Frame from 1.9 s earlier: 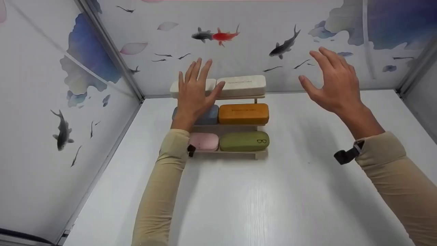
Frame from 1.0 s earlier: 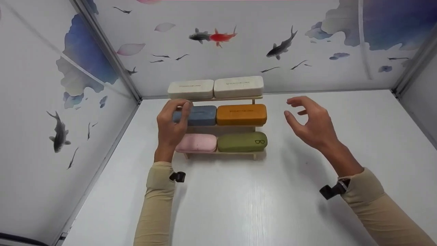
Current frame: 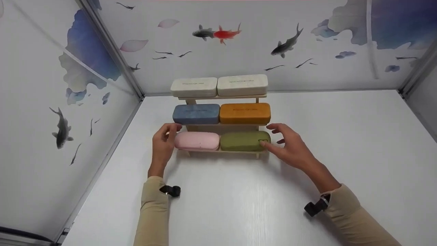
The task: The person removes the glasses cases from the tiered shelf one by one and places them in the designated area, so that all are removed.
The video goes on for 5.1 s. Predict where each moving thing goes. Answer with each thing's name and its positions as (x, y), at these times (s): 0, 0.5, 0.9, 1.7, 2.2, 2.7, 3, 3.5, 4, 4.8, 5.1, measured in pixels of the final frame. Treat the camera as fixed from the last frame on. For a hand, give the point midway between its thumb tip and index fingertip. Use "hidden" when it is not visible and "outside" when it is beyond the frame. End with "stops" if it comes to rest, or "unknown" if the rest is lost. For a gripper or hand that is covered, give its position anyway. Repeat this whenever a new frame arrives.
olive green glasses case: (245, 141) (245, 141) (245, 141) (245, 140) (245, 141) (253, 140) (261, 139) (281, 137) (289, 129) (289, 121) (288, 119)
left hand: (183, 127) (195, 141) stops
right hand: (267, 136) (261, 141) (262, 142) (262, 141) (261, 140) (268, 140) (277, 139) (298, 135) (305, 130) (303, 121) (300, 119)

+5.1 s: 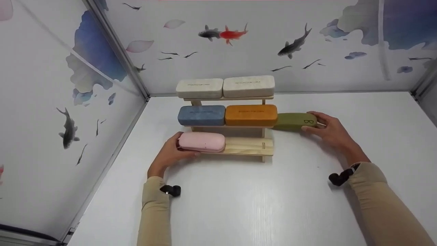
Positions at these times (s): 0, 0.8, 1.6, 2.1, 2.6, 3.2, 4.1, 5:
right hand: (308, 121) (309, 121) (310, 118) (306, 111) (281, 114) (253, 135) (228, 148) (218, 143)

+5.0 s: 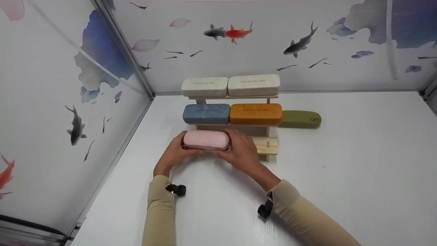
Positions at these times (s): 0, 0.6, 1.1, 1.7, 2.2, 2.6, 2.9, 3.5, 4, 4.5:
pink glasses case: (206, 140) (207, 140) (209, 140) (222, 143) (230, 144) (245, 137) (258, 132) (290, 112) (309, 109) (332, 108)
right hand: (222, 142) (221, 142) (224, 142) (237, 145) (245, 147) (260, 140) (273, 134) (307, 114) (325, 113) (346, 111)

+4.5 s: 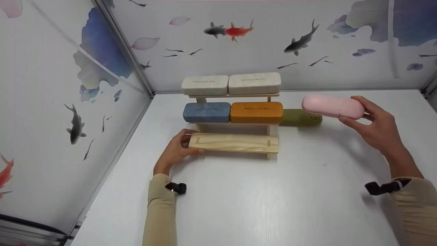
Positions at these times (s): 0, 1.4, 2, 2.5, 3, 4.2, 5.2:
pink glasses case: (333, 107) (351, 121) stops
right hand: (347, 110) (365, 124) (369, 121) (369, 119) (371, 119) (304, 112) (276, 111)

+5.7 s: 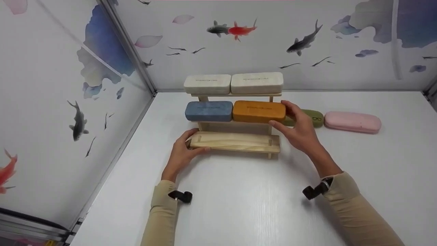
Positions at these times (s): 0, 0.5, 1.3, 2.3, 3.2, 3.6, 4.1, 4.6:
orange glasses case: (259, 111) (269, 111) (287, 115) (313, 123) (306, 132) stops
right hand: (278, 113) (287, 114) (304, 123) (329, 128) (321, 135) (318, 136) (318, 134) (319, 133)

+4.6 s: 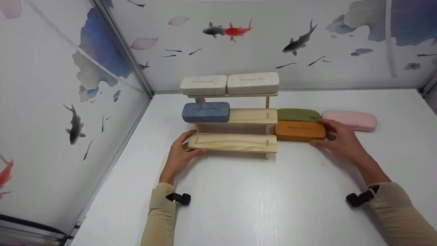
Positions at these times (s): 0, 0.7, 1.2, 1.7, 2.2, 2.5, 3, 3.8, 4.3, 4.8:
right hand: (315, 132) (316, 132) (317, 130) (316, 123) (299, 123) (287, 123) (267, 122) (242, 119) (232, 114) (226, 115)

